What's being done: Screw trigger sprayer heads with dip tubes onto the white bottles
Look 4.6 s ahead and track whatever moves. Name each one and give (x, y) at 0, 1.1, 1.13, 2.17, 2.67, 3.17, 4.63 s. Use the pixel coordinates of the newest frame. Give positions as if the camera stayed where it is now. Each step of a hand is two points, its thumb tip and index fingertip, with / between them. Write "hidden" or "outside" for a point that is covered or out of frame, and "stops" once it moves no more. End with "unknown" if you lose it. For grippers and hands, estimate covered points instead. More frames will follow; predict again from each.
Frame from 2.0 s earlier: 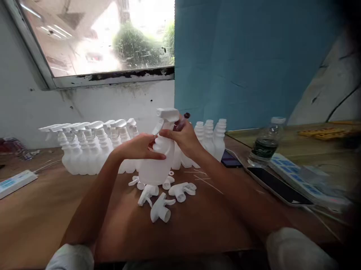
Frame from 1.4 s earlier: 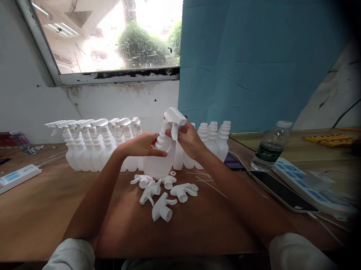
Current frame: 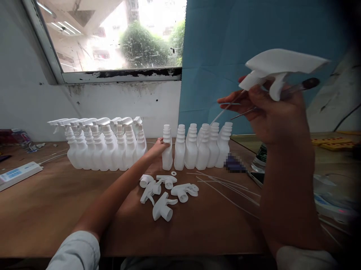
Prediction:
clear-handled screwdriver: (282, 95) (190, 130) (188, 131) (277, 122) (221, 131) (200, 132) hidden
white trigger sprayer head: (279, 67) (166, 120) (166, 120) (149, 114) (171, 134) (165, 136) (158, 140)
left hand: (170, 145)/(167, 140) (175, 128)/(172, 119) (173, 126)/(169, 118) (157, 116)/(153, 112) (172, 129)/(173, 133) (171, 131)/(168, 135) (164, 138)/(161, 140)
right hand: (250, 88)/(241, 84) (164, 135)/(167, 137) (164, 134)/(165, 135) (241, 119)/(219, 122) (206, 138)/(199, 136) (189, 137)/(184, 137) unknown

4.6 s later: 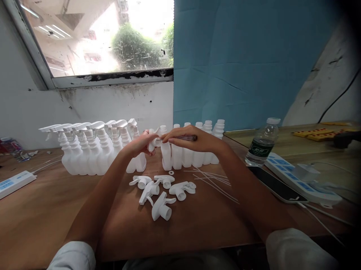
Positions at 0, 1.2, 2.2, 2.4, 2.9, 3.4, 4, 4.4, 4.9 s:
clear-handled screwdriver: hidden (191, 150) (184, 129) (197, 121) (189, 123) (188, 130) (186, 130) (199, 123) (220, 112)
white plastic bottle: (140, 159) (140, 159) (173, 177) (170, 167) (161, 165) (155, 153) (154, 153) (154, 152) (149, 152)
white trigger sprayer head: (153, 141) (161, 178) stops
white trigger sprayer head: (133, 123) (133, 123) (159, 118) (172, 103) (179, 110) (176, 118) (173, 121) (174, 123) (199, 118)
left hand: (159, 139)/(156, 141) (139, 124)/(137, 114) (154, 120)/(153, 107) (166, 136)/(160, 116) (173, 150)/(172, 138) (162, 147)/(172, 135) (163, 147)/(171, 135) (161, 146)/(170, 135) (155, 151)/(162, 145)

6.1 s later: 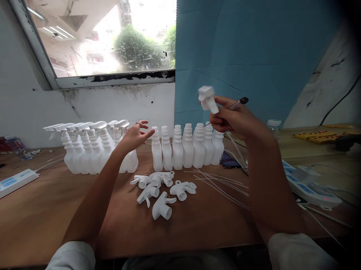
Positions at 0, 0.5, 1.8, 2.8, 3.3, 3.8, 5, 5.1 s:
clear-handled screwdriver: (231, 108) (217, 117) (180, 142) (186, 137) (181, 139) (184, 142) (186, 148) (186, 148)
white trigger sprayer head: (208, 98) (194, 113) (152, 136) (154, 143) (151, 140) hidden (144, 184) (144, 184)
left hand: (156, 132)/(149, 125) (158, 128)/(155, 122) (159, 125)/(156, 131) (163, 127)/(158, 138) (161, 129)/(158, 139) unknown
right hand: (207, 102)/(205, 102) (198, 117)/(194, 114) (173, 143)/(170, 145) (170, 141)/(174, 144) (167, 143)/(167, 143) (171, 151)/(167, 154) (179, 159)/(175, 161) (180, 159)/(175, 160)

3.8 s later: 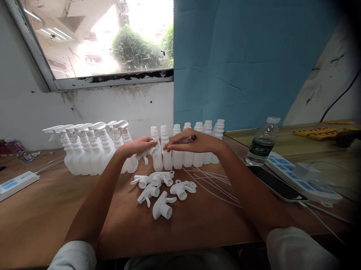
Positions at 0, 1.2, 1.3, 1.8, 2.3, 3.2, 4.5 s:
clear-handled screwdriver: (183, 141) (186, 148) (186, 147) (186, 147) (186, 146) (186, 133) (186, 130)
white plastic bottle: (129, 154) (129, 154) (129, 154) (132, 151) (132, 153) (174, 179) (154, 164)
white trigger sprayer head: (122, 124) hidden hidden (127, 124) (129, 122) (160, 122) (169, 117)
right hand: (170, 150)/(166, 153) (179, 159)/(174, 160) (179, 158)/(175, 160) (179, 159)/(174, 159) (177, 155)/(175, 158) (161, 141)/(162, 132) (168, 141)/(166, 122)

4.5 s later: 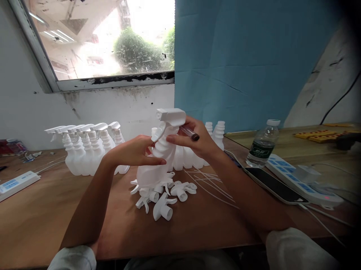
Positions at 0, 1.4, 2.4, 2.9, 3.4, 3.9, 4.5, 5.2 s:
clear-handled screwdriver: (187, 132) (263, 107) (237, 103) (208, 121) (205, 126) (199, 124) (191, 132) (183, 139)
white plastic bottle: (155, 165) (138, 154) (145, 153) (148, 153) (148, 158) stops
white trigger sprayer head: (171, 119) hidden (210, 88) (193, 124) (177, 124) (156, 129) (160, 136) (157, 136)
thin white dip tube: hidden (193, 119) (207, 122) (229, 160) hidden hidden hidden hidden
left hand: (165, 162)/(160, 157) (154, 151)/(149, 148) unknown
right hand: (169, 142)/(167, 123) (255, 89)/(233, 96) (211, 96)/(211, 101) (194, 128)/(193, 123) (183, 128)/(177, 124) (189, 109)/(178, 125) (176, 131)/(173, 136) (173, 138)/(177, 143)

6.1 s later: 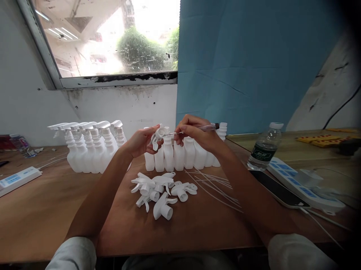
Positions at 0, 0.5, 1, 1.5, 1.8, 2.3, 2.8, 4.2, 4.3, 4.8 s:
clear-handled screwdriver: (196, 129) (186, 141) (189, 140) (190, 143) (192, 143) (193, 141) (193, 140) (205, 125) (203, 130) (193, 125)
white plastic bottle: (122, 142) (122, 142) (122, 142) (122, 142) (122, 142) (122, 142) (123, 153) hidden hidden hidden
white trigger sprayer head: (146, 183) (146, 183) (146, 183) (146, 183) (146, 183) (139, 186) (129, 195) stops
white trigger sprayer head: (159, 136) (158, 139) (158, 138) (158, 166) (161, 174) (144, 179) stops
white trigger sprayer head: (117, 124) (117, 124) (117, 124) (117, 124) (117, 124) (117, 124) (119, 125) (188, 107) (184, 118) (176, 113)
left hand: (161, 127)/(159, 139) (161, 129)/(162, 138) (160, 128)/(159, 140) (162, 172)/(155, 169) (162, 178)/(159, 174) (156, 159)/(158, 156) (123, 128)/(122, 124) (181, 153)/(181, 140) (180, 157)/(183, 147) (178, 154)/(175, 142)
right hand: (181, 126)/(182, 132) (174, 142)/(164, 143) (173, 139)/(169, 143) (175, 150)/(181, 157) (177, 151)/(183, 158) (178, 149)/(183, 156) (179, 149)/(181, 155) (180, 126)/(180, 122) (180, 134)/(179, 128) (179, 130)/(181, 127)

